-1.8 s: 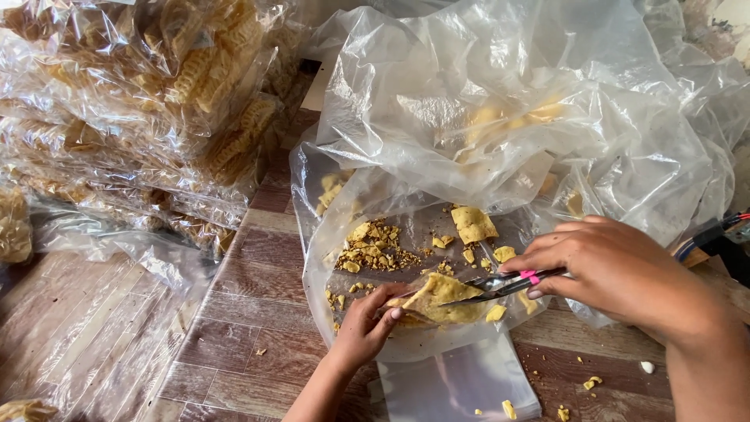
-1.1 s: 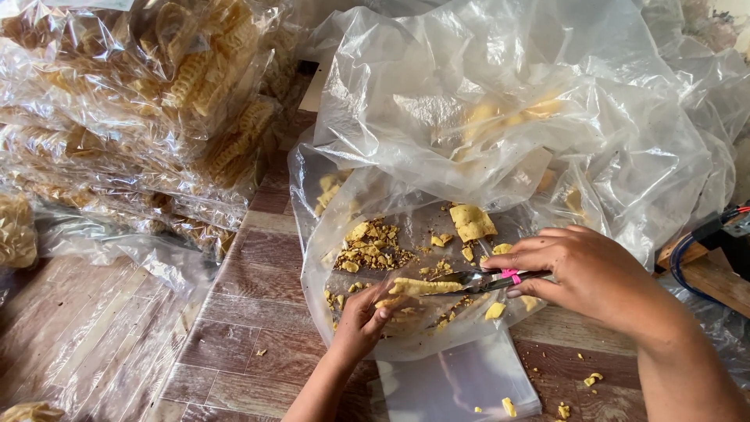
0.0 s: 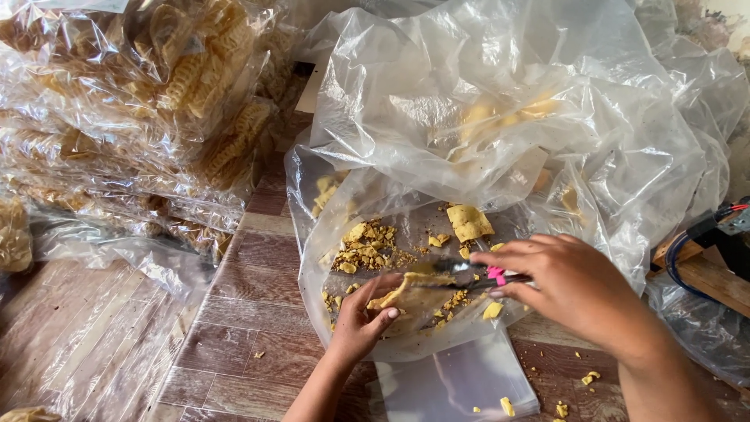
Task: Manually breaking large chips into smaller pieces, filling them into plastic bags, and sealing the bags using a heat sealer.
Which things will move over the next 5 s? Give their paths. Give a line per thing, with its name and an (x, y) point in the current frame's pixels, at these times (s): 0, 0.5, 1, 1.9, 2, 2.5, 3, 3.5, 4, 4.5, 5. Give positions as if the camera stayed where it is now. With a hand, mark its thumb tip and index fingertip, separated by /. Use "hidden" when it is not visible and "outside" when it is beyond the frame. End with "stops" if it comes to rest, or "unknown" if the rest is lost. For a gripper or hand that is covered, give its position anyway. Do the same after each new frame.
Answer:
metal tongs with pink band: (480, 277) (486, 282) (483, 292) (494, 285) stops
large square yellow chip: (416, 287) (386, 266) (409, 289) (414, 317) (414, 317) (419, 315) (422, 316) (435, 317) (525, 351) (579, 370) (628, 379)
small clear bag with chips: (405, 308) (388, 308) (402, 315) (414, 319) (414, 319) (419, 319) (423, 320) (439, 321) (522, 353) (576, 368) (620, 378)
left hand: (398, 307)/(400, 278) (367, 285)/(360, 266) (388, 306)/(395, 280) (406, 329)/(412, 289) (408, 328)/(414, 294) (407, 323)/(417, 296) (407, 326)/(416, 295) (419, 322)/(425, 299) (496, 344)/(503, 325) (537, 321)/(542, 324) (594, 330)/(603, 329)
right hand: (503, 292)/(477, 258) (477, 308)/(499, 261) (460, 314)/(481, 254) (442, 317)/(443, 312) (443, 315)/(443, 311) (457, 314)/(451, 310) (463, 321)/(465, 316) (469, 310)/(475, 312) (544, 331)/(549, 331) (631, 358)/(633, 359) (693, 371)/(677, 338)

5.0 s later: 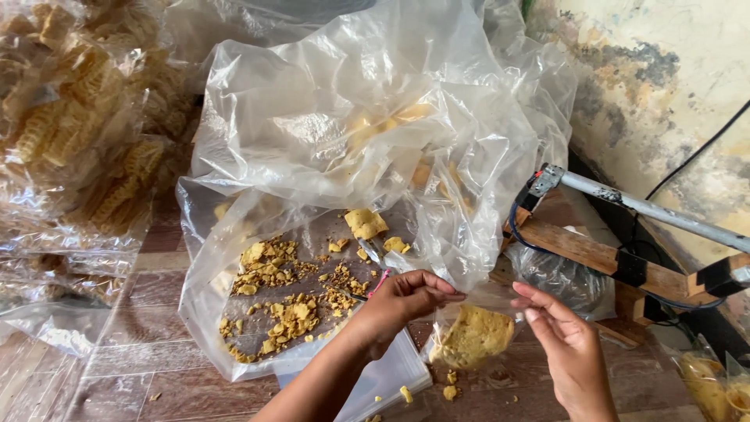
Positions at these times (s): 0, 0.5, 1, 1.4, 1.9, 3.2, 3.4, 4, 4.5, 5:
large square yellow chip: (479, 331) (549, 307) (609, 262) (614, 259) (597, 278) (387, 314) (378, 320) (376, 322) (463, 324) hidden
small clear bag with chips: (473, 332) (540, 311) (596, 275) (601, 273) (587, 287) (387, 332) (380, 338) (378, 343) (464, 344) hidden
left hand: (445, 295)/(451, 293) (525, 263)/(520, 266) (576, 205)/(580, 212) (582, 200)/(582, 207) (558, 226)/(562, 230) (368, 305)/(368, 270) (370, 307)/(376, 291) (367, 308)/(369, 297) (360, 314)/(361, 279) (401, 330)/(402, 336)
right hand: (528, 312)/(517, 288) (616, 308)/(604, 301) (681, 249)/(683, 247) (685, 245)/(688, 244) (670, 261)/(678, 257) (401, 322)/(416, 282) (399, 325)/(412, 295) (395, 328)/(407, 303) (478, 350)/(486, 324) (676, 402)/(710, 371)

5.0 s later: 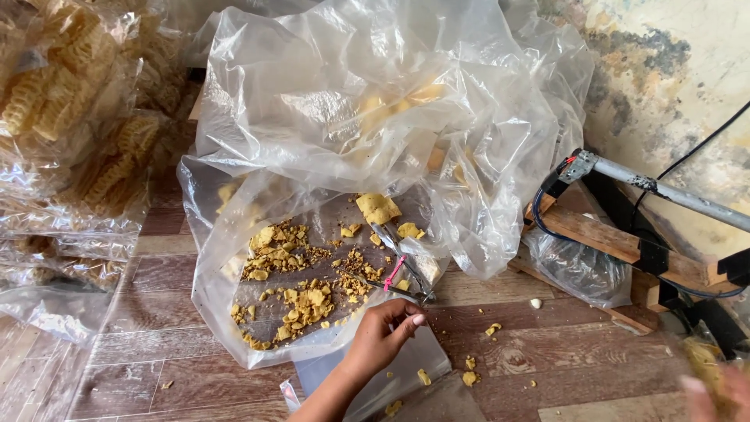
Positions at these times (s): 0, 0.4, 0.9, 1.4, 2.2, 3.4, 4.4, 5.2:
empty small clear plastic bag: hidden hidden hidden hidden hidden (445, 362) (442, 351) (440, 345)
left hand: (423, 316)/(423, 322) (411, 309)/(420, 320) (416, 377)/(425, 362) (421, 385)/(423, 369) (419, 386)/(421, 366) (386, 330)/(389, 343) (380, 325)/(379, 343) (389, 333)/(378, 344)
right hand: (681, 383)/(715, 353) (403, 389)/(408, 338) (426, 377)/(436, 326) (466, 390)/(472, 383) (470, 378)/(480, 375) (508, 341)/(510, 343) (511, 329)/(515, 331) (495, 331)/(505, 312)

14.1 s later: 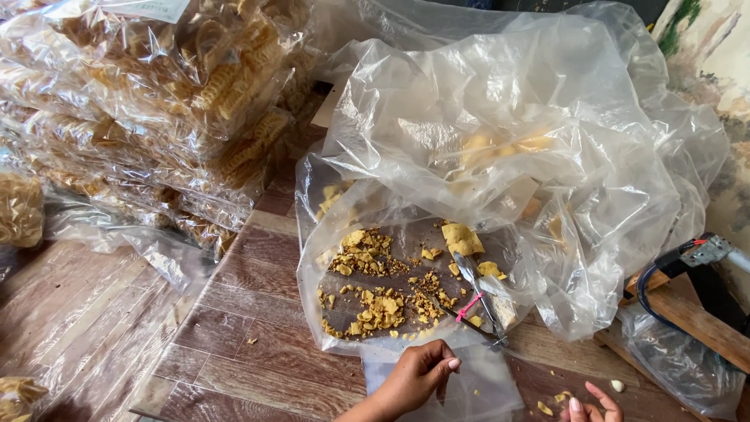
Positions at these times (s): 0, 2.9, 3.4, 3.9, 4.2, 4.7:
empty small clear plastic bag: (511, 390) (511, 389) (511, 390) (510, 391) (497, 382) (455, 349)
left hand: (460, 361)/(453, 372) (458, 359)/(454, 371) (458, 357)/(452, 369) (459, 360)/(448, 376) (452, 350)/(448, 360) (424, 328)/(428, 335)

